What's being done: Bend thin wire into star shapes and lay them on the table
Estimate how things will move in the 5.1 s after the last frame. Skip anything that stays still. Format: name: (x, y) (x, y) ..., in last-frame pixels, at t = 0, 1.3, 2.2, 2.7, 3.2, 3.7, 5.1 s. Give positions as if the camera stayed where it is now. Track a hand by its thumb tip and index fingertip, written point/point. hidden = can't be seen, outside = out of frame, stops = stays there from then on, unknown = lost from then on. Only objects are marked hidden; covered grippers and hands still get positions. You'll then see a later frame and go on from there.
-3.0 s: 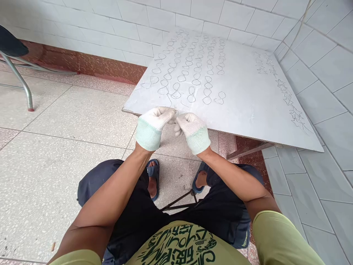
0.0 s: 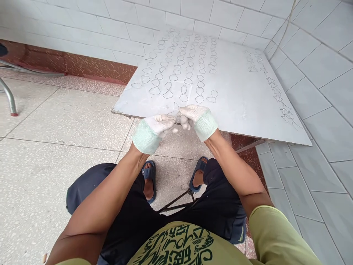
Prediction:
thin wire star: (176, 111) (174, 111) (167, 105) (168, 108) (167, 107) (171, 109) (175, 108)
left hand: (179, 120)/(168, 127) (177, 125)/(169, 128) (172, 118)/(157, 127) (177, 121)/(162, 132) (173, 119)/(163, 126) (173, 122)/(171, 120) (176, 122)/(172, 119)
right hand: (176, 108)/(179, 115) (174, 125)/(179, 135) (172, 123)/(171, 125) (172, 125)/(173, 127) (170, 122)/(178, 133) (174, 119)/(177, 129) (178, 120)/(181, 125)

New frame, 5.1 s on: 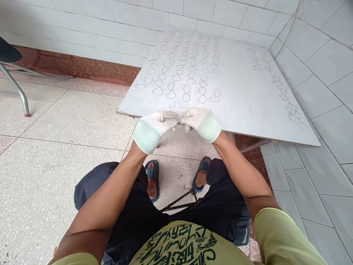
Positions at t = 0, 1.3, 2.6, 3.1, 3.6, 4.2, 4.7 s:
thin wire star: (178, 108) (175, 117) (178, 105) (186, 111) (177, 114) (208, 109) (305, 122)
left hand: (178, 122)/(175, 119) (176, 103)/(176, 116) (178, 113)/(176, 123) (174, 100)/(177, 105) (177, 110)/(176, 108) (174, 100)/(174, 103) (182, 116)/(180, 119)

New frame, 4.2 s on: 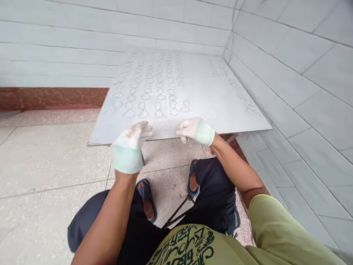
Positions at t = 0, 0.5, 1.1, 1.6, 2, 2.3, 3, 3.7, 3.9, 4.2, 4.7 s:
thin wire star: (172, 129) (247, 118) (232, 99) (222, 86) (215, 78) stops
thin dark wire piece: (185, 106) (185, 106) (185, 106) (185, 106) (185, 106) (185, 106) (184, 112) (185, 125) (166, 120) (156, 118) (148, 120)
left hand: (144, 124)/(145, 124) (157, 134)/(155, 136) (158, 136)/(156, 139) unknown
right hand: (174, 133)/(178, 138) (242, 122)/(246, 124) unknown

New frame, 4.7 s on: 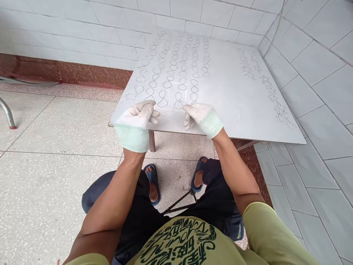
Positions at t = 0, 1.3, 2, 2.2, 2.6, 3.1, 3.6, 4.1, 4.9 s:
thin dark wire piece: (170, 110) (175, 118) (174, 110) (168, 110) (177, 111) (173, 125) (175, 125) (179, 130) (180, 131)
left hand: (152, 104)/(156, 106) (176, 119)/(173, 123) (158, 107)/(158, 110) (158, 107)/(156, 110) (164, 114)/(164, 113) (171, 126)/(172, 126) (176, 127)/(172, 128) (179, 130)/(177, 138) (179, 132)/(176, 138)
right hand: (175, 101)/(185, 118) (175, 118)/(176, 124) (180, 95)/(185, 107) (175, 101)/(176, 108) (181, 110)/(183, 118) (174, 124)/(177, 131) (176, 123)/(173, 125) (178, 125)/(176, 130) (179, 126)/(180, 132)

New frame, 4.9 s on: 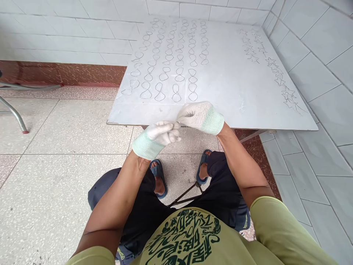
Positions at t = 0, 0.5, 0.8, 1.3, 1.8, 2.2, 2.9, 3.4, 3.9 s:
thin dark wire piece: (178, 124) (176, 123) (178, 124) (178, 127) (178, 129) (177, 128) (177, 132) (175, 129) (173, 124)
left hand: (176, 125)/(174, 132) (175, 126)/(169, 132) (178, 127)/(171, 137) (180, 132)/(173, 140) (179, 135)/(177, 140) (179, 135)/(168, 143) (179, 136)/(176, 141) (177, 133)/(174, 137) (169, 126)/(167, 132)
right hand: (177, 119)/(178, 126) (178, 122)/(173, 123) (179, 122)/(177, 125) (179, 123)/(178, 128) (178, 122)/(178, 127) (176, 124)/(178, 129) (176, 130)/(176, 134) (173, 126)/(175, 130) (173, 120)/(178, 127)

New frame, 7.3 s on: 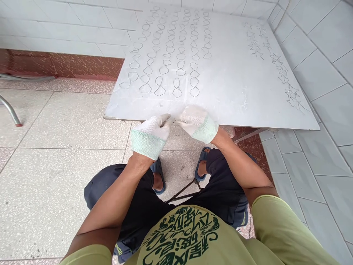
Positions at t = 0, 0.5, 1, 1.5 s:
left hand: (171, 118)/(174, 123) (166, 118)/(170, 129) (169, 121)/(172, 131) (168, 122)/(171, 132)
right hand: (174, 121)/(180, 131) (175, 113)/(173, 121) (176, 120)/(176, 126) (176, 119)/(177, 127)

